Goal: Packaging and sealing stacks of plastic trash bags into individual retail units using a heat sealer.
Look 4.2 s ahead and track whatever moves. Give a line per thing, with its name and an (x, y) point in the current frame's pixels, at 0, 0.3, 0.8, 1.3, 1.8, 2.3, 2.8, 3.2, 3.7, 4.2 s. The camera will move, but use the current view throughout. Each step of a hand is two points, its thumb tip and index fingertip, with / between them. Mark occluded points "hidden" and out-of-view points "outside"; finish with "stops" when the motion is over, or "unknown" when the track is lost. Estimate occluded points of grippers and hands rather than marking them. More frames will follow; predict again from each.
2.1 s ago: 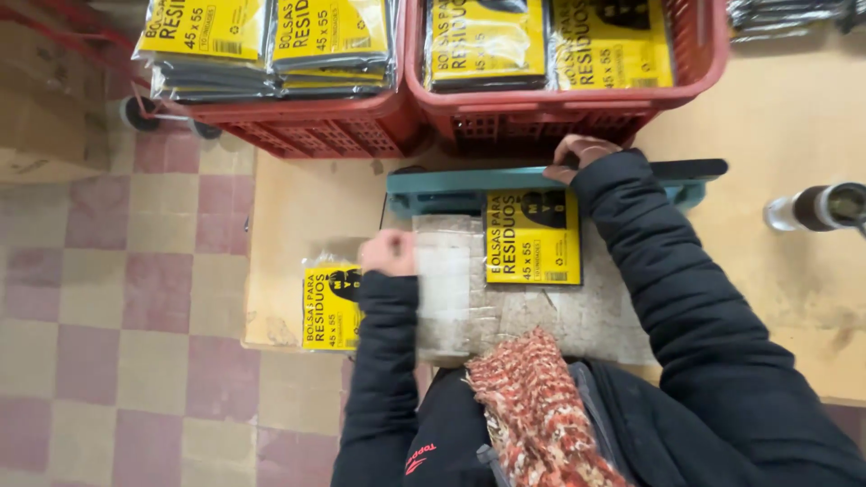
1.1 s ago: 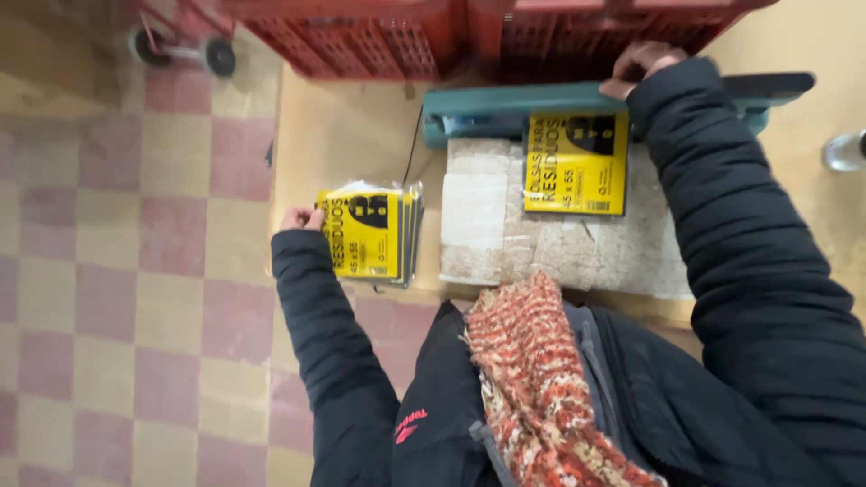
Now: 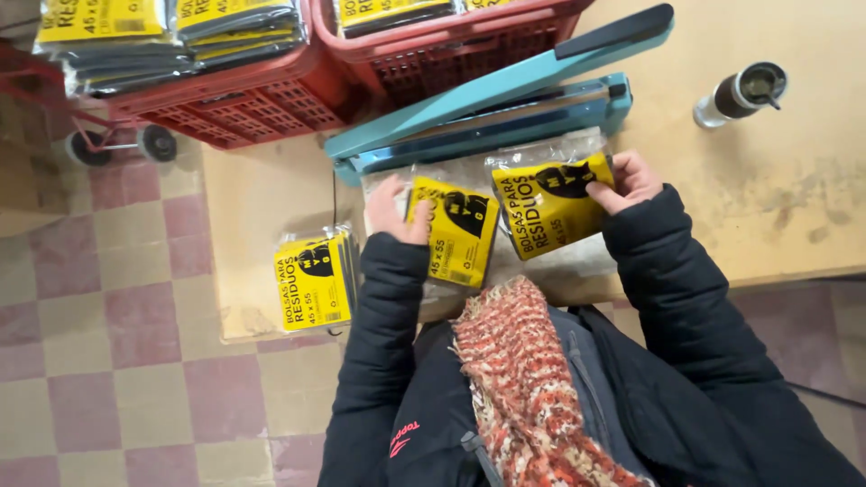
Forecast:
teal heat sealer with lever arm: (490, 108) (490, 108) (490, 108) (490, 108) (490, 108) (490, 108) (490, 108) (490, 108) (510, 72) (503, 111)
yellow trash bag pack: (555, 203) (571, 226) (575, 223) (558, 206) (492, 155) (490, 172) (485, 175) (488, 161) (492, 161) (494, 171)
yellow trash bag pack: (451, 231) (467, 229) (467, 229) (467, 229) (383, 234) (337, 267) stops
left hand: (425, 206)/(406, 187) (530, 201)/(527, 181) (541, 194)/(527, 195) (495, 203)/(472, 173) (362, 239)/(349, 226) (373, 211)/(358, 203) (439, 151)/(429, 150) (439, 141)/(429, 141) (441, 143)/(431, 140) (443, 148)/(436, 147)
right hand: (591, 185)/(601, 170) (612, 208)/(621, 192) (613, 202)/(618, 186) (599, 186)/(607, 170) (524, 135)/(531, 115) (515, 157)/(530, 115) (530, 125)/(537, 111) (525, 107)/(537, 100) (492, 57)/(511, 55) (486, 98)/(505, 85)

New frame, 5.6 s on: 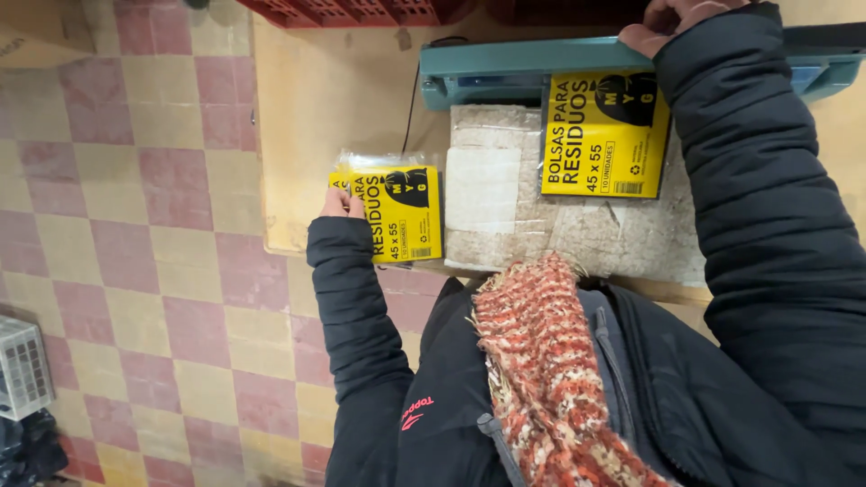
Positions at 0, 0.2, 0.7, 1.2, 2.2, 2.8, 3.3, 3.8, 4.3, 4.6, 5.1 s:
teal heat sealer with lever arm: (636, 62) (641, 68) (641, 85) (635, 72) (635, 72) (635, 72) (608, 80) (625, 56) (628, 72) (638, 76) (646, 97)
yellow trash bag pack: (605, 135) (605, 135) (605, 135) (581, 138) (836, 240) stops
yellow trash bag pack: (398, 214) (400, 210) (381, 217) (385, 230) (562, 161) (571, 148) (576, 150) (597, 145) stops
yellow trash bag pack: (338, 225) (338, 225) (338, 225) (338, 225) (338, 225) (338, 225) (338, 225) (338, 225) (357, 228) (350, 229) (350, 287)
left hand: (355, 198)/(349, 206) (364, 198)/(355, 194) (359, 217)/(359, 215) (361, 231)/(359, 224) (506, 136)/(506, 135) (522, 107)/(514, 104) (524, 113)/(517, 113) (341, 192)/(325, 190) (323, 209)/(319, 211) (307, 206)/(307, 209) (305, 214)/(298, 205)
right hand: (631, 32)/(651, 26) (630, 41)/(654, 31) (638, 43)/(664, 27) (610, 127)/(632, 103) (610, 147)/(609, 126) (624, 104)/(652, 103) (605, 65)/(619, 48) (631, 47)/(644, 41) (629, 60)/(645, 46) (631, 65)/(650, 53) (651, 48)/(663, 34)

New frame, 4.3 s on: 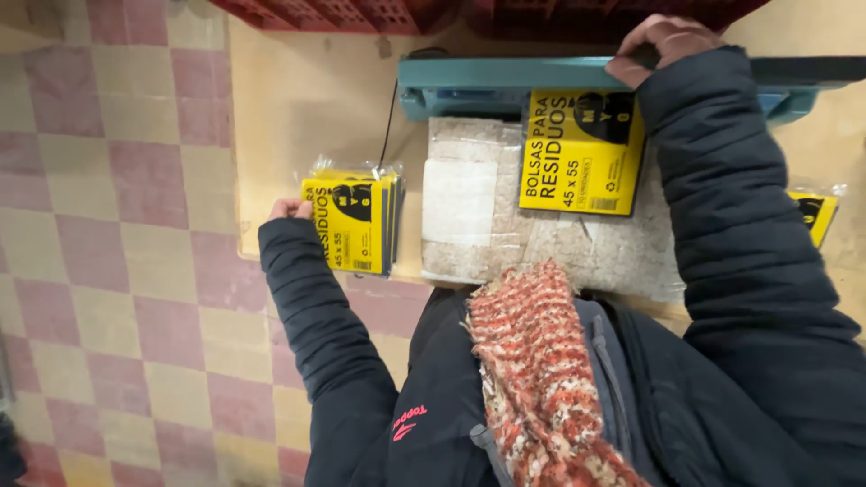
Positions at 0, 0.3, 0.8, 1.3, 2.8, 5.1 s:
teal heat sealer with lever arm: (616, 78) (625, 83) (633, 104) (642, 105) (642, 105) (647, 123)
yellow trash bag pack: (582, 152) (582, 152) (582, 152) (571, 155) outside outside
yellow trash bag pack: (342, 225) (336, 225) (336, 260) (428, 293) (558, 190) (599, 189)
yellow trash bag pack: hidden hidden (363, 274) (363, 274) (363, 274) (346, 241)
left hand: (307, 204)/(303, 206) (290, 201)/(290, 204) (289, 209)/(282, 199) (354, 220)/(346, 210) (497, 142)/(488, 139) (303, 215)/(290, 211)
right hand: (617, 67)/(632, 53) (618, 72)/(636, 60) (638, 56)/(650, 42) (606, 140)/(632, 118) (600, 132)/(611, 119) (663, 149)/(704, 116)

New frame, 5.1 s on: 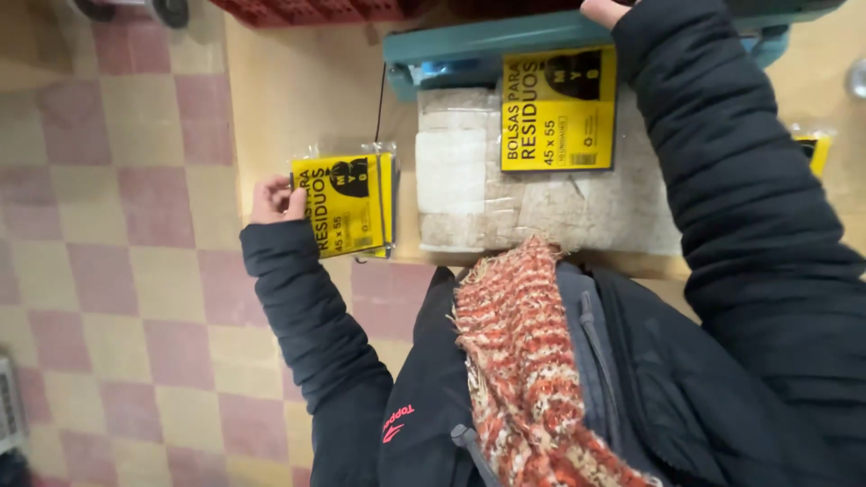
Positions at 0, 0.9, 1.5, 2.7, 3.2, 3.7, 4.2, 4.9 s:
teal heat sealer with lever arm: (595, 35) (562, 14) (562, 14) (587, 38) (595, 47) (584, 61) (583, 64) (567, 64)
yellow trash bag pack: (558, 110) (802, 129) (781, 178) stops
yellow trash bag pack: (338, 206) (416, 147) (498, 146) (541, 120) (551, 131) (551, 131) (551, 131) (525, 128)
yellow trash bag pack: hidden (401, 160) (401, 160) (401, 160) (401, 160) (341, 212) (353, 219) (342, 184)
left hand: (299, 188)/(287, 185) (369, 151)/(364, 145) (434, 145)/(431, 133) (491, 81)/(483, 78) (386, 138)/(376, 139) (322, 201)/(307, 200) (329, 191)/(321, 196) (304, 180)/(300, 175)
right hand: (609, 55)/(649, 19) (863, 116)/outside (730, 146)/(761, 114) (549, 13)/outside (578, 36)/(591, 21) (546, 42)/(562, 32) (580, 36)/(593, 21) (554, 114)/(582, 83)

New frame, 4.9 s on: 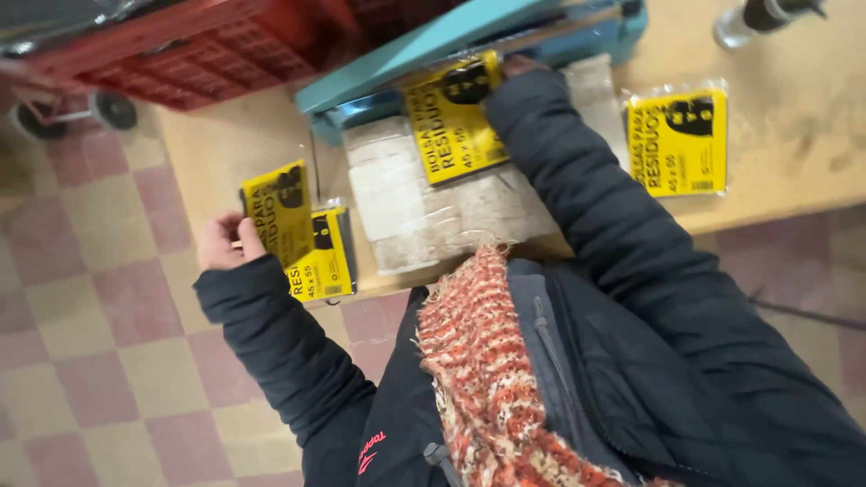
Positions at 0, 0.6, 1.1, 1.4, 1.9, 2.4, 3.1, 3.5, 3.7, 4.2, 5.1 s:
teal heat sealer with lever arm: (480, 47) (480, 47) (480, 47) (480, 47) (480, 47) (483, 76) (504, 44) (514, 60) (518, 67) (519, 34) (519, 34)
yellow trash bag pack: (457, 119) (710, 131) (716, 142) (716, 142) (716, 142) (716, 142) (716, 142) (716, 142) (716, 142) (716, 142) hidden
yellow trash bag pack: (279, 212) (467, 131) (510, 163) (473, 143) (472, 144) (469, 149) (493, 127) (493, 127) (493, 127) (508, 123) (758, 88)
yellow trash bag pack: (319, 257) (319, 257) (319, 257) (319, 257) (319, 257) (319, 257) (306, 255) (314, 255) (319, 269) (308, 240) (521, 147)
left hand: (248, 220)/(242, 217) (315, 172)/(311, 170) (402, 164)/(399, 157) (405, 139)/(398, 139) (413, 137)/(407, 135) (417, 139)/(410, 133) (283, 243)/(264, 243) (278, 245)/(273, 251) (279, 249)/(274, 249) (270, 244)/(269, 241) (441, 148)/(441, 145)
right hand: (482, 101)/(501, 66) (740, 117)/(754, 90) (558, 163)/(540, 121) (504, 109)/(510, 96) (478, 68)/(494, 62) (470, 70)/(477, 52) (459, 47)/(464, 37) unknown

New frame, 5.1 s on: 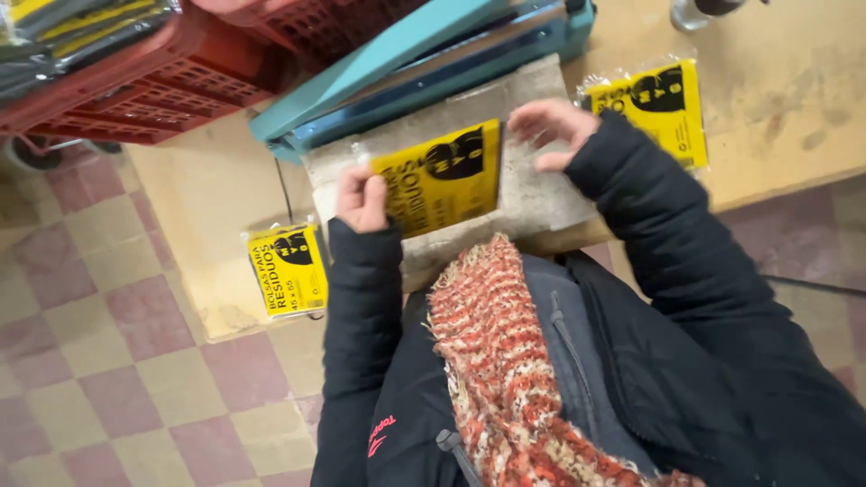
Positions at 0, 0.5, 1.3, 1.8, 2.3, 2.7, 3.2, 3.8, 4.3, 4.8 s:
teal heat sealer with lever arm: (430, 65) (430, 65) (452, 70) (454, 43) (454, 42) (462, 56) (427, 51) stops
yellow trash bag pack: (436, 179) (438, 137) (445, 136) (453, 119) (453, 119) (453, 119) (446, 115) (651, 120) (629, 121) (629, 121)
yellow trash bag pack: (288, 269) (288, 269) (288, 269) (288, 269) (303, 259) (307, 262) (249, 236) (387, 178) (429, 136) (429, 129)
left hand: (379, 179)/(380, 176) (385, 125)/(379, 126) (396, 118)/(394, 118) (284, 240)/(258, 238) (275, 246)/(270, 251) (272, 252)/(267, 249) (226, 250)/(227, 247) (335, 194)/(330, 189) (375, 131)/(369, 132) (379, 120)/(366, 123)
right hand: (536, 165)/(519, 119) (469, 99)/(484, 71) (434, 60)/(442, 35) (437, 52)/(444, 38) (438, 47)/(447, 43) (447, 28)/(454, 31) (472, 93)/(490, 70) (692, 86)/(733, 61) (464, 101)/(474, 85) (446, 99)/(464, 80)

